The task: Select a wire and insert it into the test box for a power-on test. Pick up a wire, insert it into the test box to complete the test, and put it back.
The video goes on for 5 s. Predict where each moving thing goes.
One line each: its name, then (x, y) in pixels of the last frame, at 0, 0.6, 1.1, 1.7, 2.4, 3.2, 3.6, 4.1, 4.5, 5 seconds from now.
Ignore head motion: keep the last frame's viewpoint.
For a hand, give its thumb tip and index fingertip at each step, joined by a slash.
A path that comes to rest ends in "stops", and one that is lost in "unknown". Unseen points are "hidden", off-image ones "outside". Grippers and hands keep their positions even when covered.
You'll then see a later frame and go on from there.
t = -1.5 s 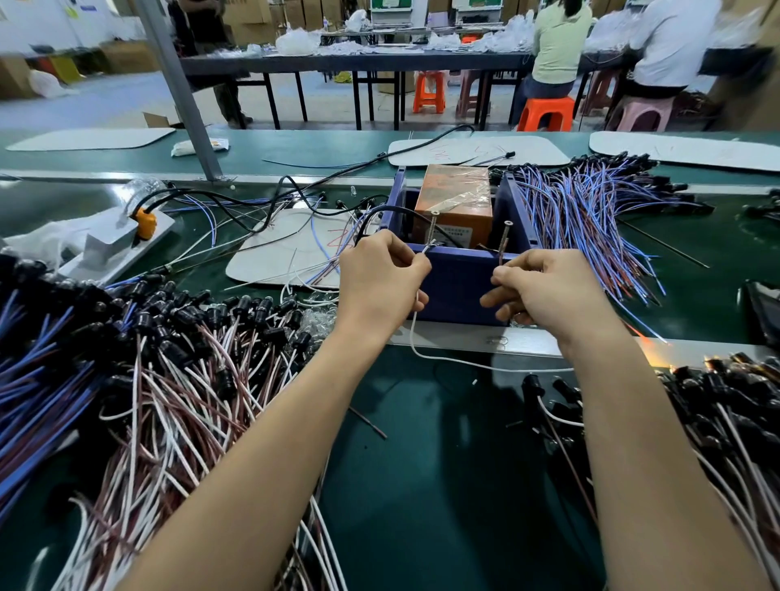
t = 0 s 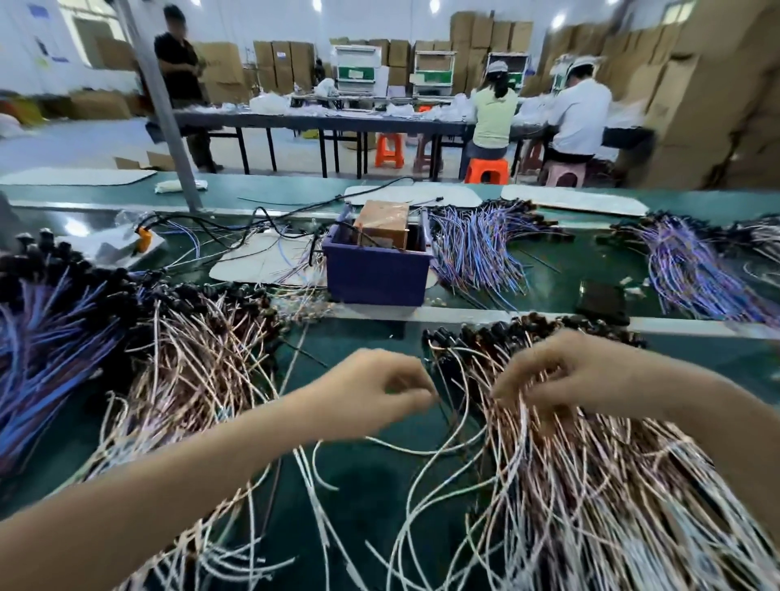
white and brown wire with black socket: hidden (266, 391) (285, 398) (400, 296) (404, 333) (396, 324) (454, 241) (392, 312) stops
left hand: (427, 393)/(433, 397) (281, 338)/(293, 330) (315, 338)/(326, 317) (319, 332)/(325, 344) (239, 273)/(244, 280) (281, 252)/(290, 251) (326, 196)/(326, 197) (357, 261)/(356, 262) stops
right hand: (514, 401)/(489, 405) (390, 379)/(382, 388) (328, 327)/(325, 324) (526, 254)/(525, 247) (533, 335)/(533, 339) (439, 321)/(436, 329) unknown

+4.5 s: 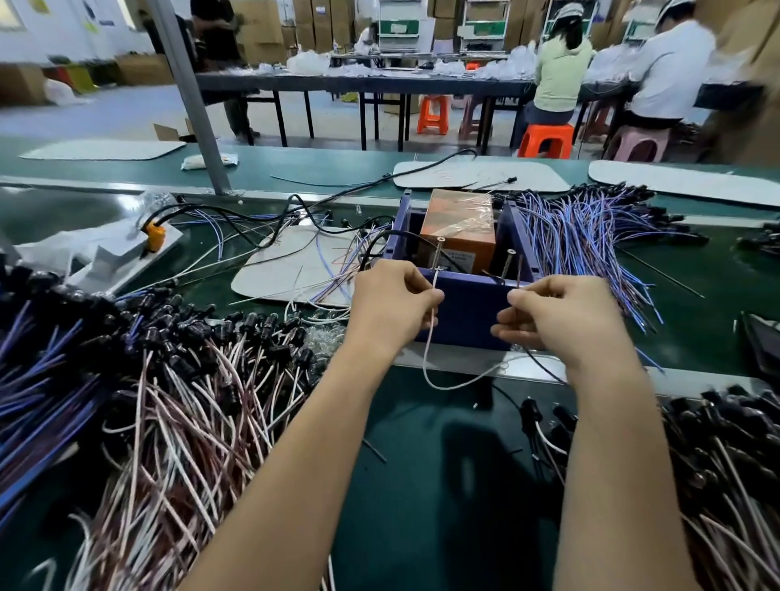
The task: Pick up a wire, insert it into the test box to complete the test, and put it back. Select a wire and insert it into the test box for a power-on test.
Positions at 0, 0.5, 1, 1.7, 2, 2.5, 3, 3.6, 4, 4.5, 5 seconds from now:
white and brown wire with black socket: (481, 377) (482, 372) (484, 371) (594, 245) outside (687, 588) hidden hidden hidden hidden hidden
left hand: (434, 296)/(433, 301) (432, 297)/(429, 302) (431, 298)/(427, 302) (527, 180)/(520, 188) outside (723, 543)/(717, 483) (728, 527)/(704, 445) (659, 407)/(605, 354) (566, 406)/(549, 382) (572, 403)/(555, 407) (646, 428)/(633, 418)
right hand: (511, 299)/(512, 306) (496, 304)/(494, 312) (494, 304)/(493, 309) (640, 187)/(643, 187) outside (738, 446)/(757, 446) (770, 511)/(708, 420) (725, 472)/(678, 421) (650, 474)/(614, 439) (670, 467)/(673, 454) (621, 460)/(629, 406)

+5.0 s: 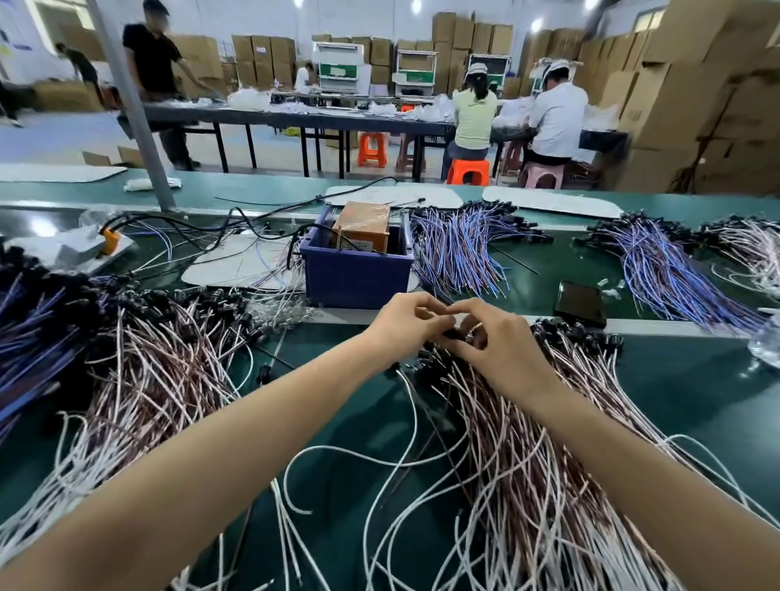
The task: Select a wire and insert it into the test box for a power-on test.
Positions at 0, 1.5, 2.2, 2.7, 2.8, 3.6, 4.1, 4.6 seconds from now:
white and brown wire with black socket: (263, 380) (252, 423) (311, 421) (371, 332) (361, 334) (370, 345) (364, 305) (339, 303)
left hand: (454, 323)/(449, 320) (283, 366)/(291, 354) (412, 378)/(425, 362) (340, 280)/(363, 284) (329, 272)/(353, 271) (297, 263)/(303, 269) (320, 245)/(320, 257) (313, 254)/(317, 259)
right hand: (439, 340)/(444, 311) (419, 371)/(400, 361) (387, 320)/(372, 309) (382, 331)/(365, 345) (383, 345)/(368, 357) (434, 361)/(417, 345) (404, 262)/(391, 271) (386, 260)/(372, 276)

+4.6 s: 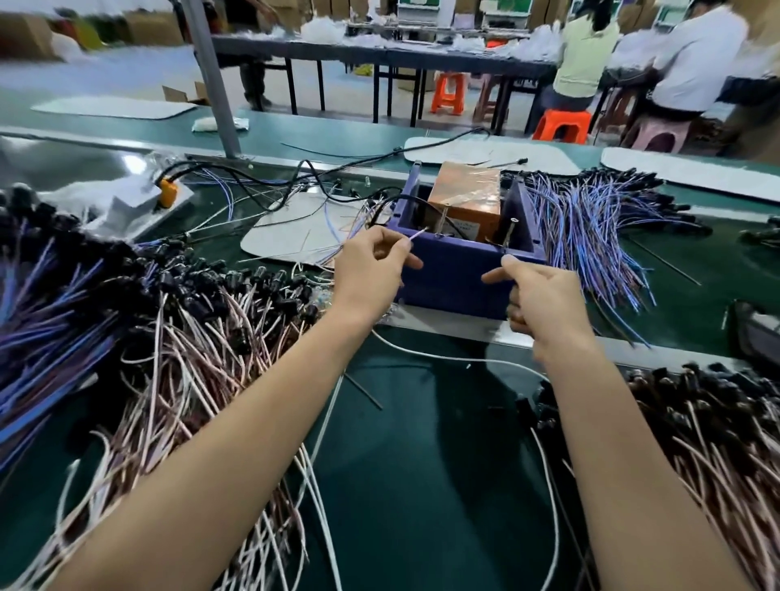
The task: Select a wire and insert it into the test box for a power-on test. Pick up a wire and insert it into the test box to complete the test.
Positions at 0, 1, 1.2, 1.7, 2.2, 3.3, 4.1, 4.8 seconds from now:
white and brown wire with black socket: (469, 359) (483, 367) (487, 367) (558, 309) outside (723, 582) outside outside
left hand: (403, 239)/(409, 247) (414, 249)/(414, 252) (415, 250)/(415, 252) (470, 185)/(481, 179) outside (705, 428)/(650, 320) outside outside
right hand: (503, 257)/(482, 279) (492, 260)/(470, 281) (496, 260)/(474, 281) (650, 180)/(610, 192) outside (707, 407)/(677, 394) (757, 384)/(743, 374) (716, 418)/(715, 396)

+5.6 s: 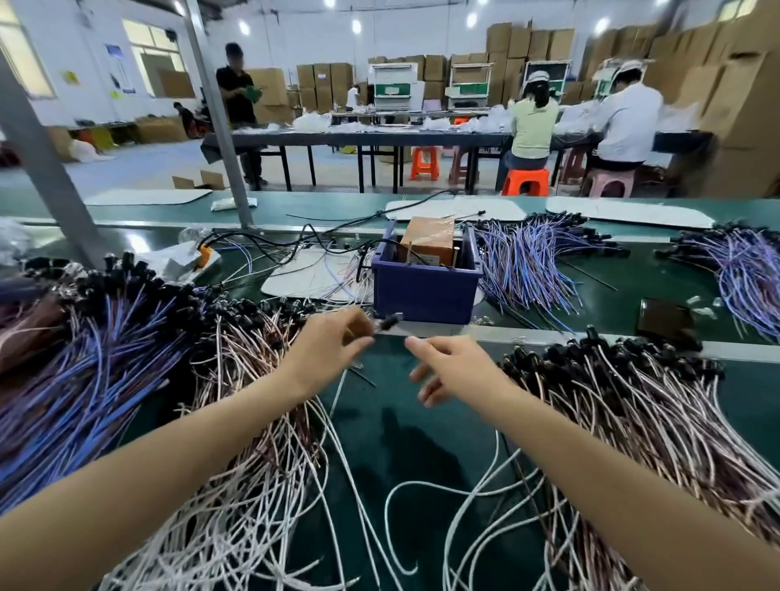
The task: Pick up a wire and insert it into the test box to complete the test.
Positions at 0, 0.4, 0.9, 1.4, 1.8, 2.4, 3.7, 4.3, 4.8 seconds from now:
white and brown wire with black socket: (341, 378) (416, 335) (526, 314) (519, 360) (437, 306) (480, 312) (426, 378) stops
left hand: (372, 341)/(369, 332) (408, 344)/(419, 335) (350, 301)/(343, 322) (509, 383)/(524, 416) (465, 301)/(495, 323) (482, 313)/(487, 335) (393, 278)/(398, 291) (394, 277)/(397, 292) (401, 270)/(404, 285)
right hand: (403, 340)/(401, 357) (467, 282)/(447, 305) (720, 259)/(669, 278) (627, 283)/(588, 297) (549, 361)/(529, 397) (553, 153)/(499, 189) (473, 274)/(463, 284) stops

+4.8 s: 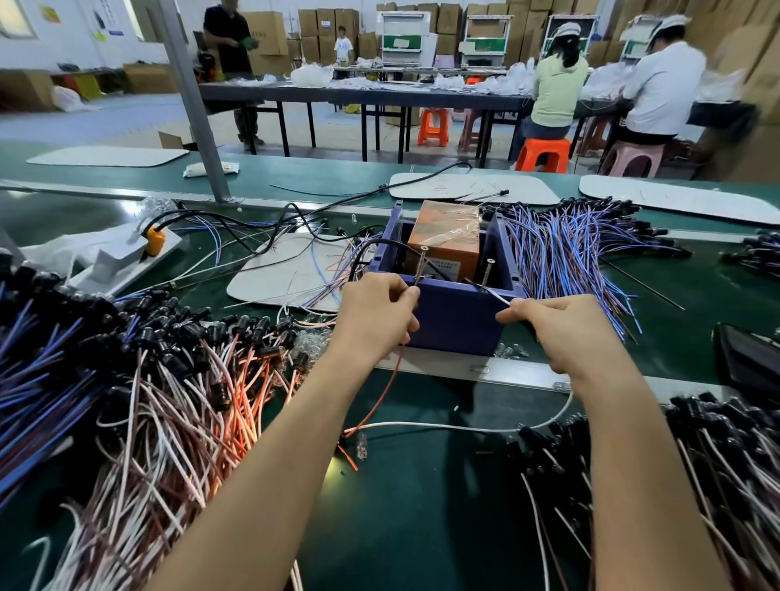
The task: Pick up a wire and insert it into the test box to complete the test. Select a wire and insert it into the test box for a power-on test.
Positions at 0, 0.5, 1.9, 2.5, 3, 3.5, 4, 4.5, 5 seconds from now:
white and brown wire with black socket: (433, 425) (433, 424) outside outside hidden hidden hidden hidden hidden
white and brown wire with black socket: hidden hidden hidden (251, 452) (320, 568) (460, 408) (494, 375) (453, 433) (390, 466)
left hand: (410, 286)/(413, 309) (410, 287)/(414, 307) outside (236, 358)/(267, 331) (383, 449)/(443, 303) (365, 465)/(390, 472) (200, 300)/(201, 326) (323, 180)/(324, 191) (434, 297)/(436, 310)
right hand: (510, 299)/(496, 315) (509, 302)/(495, 316) outside outside (390, 446)/(370, 451) (637, 312)/(599, 308) (635, 387)/(641, 384) (573, 428)/(588, 433) (421, 481)/(409, 464)

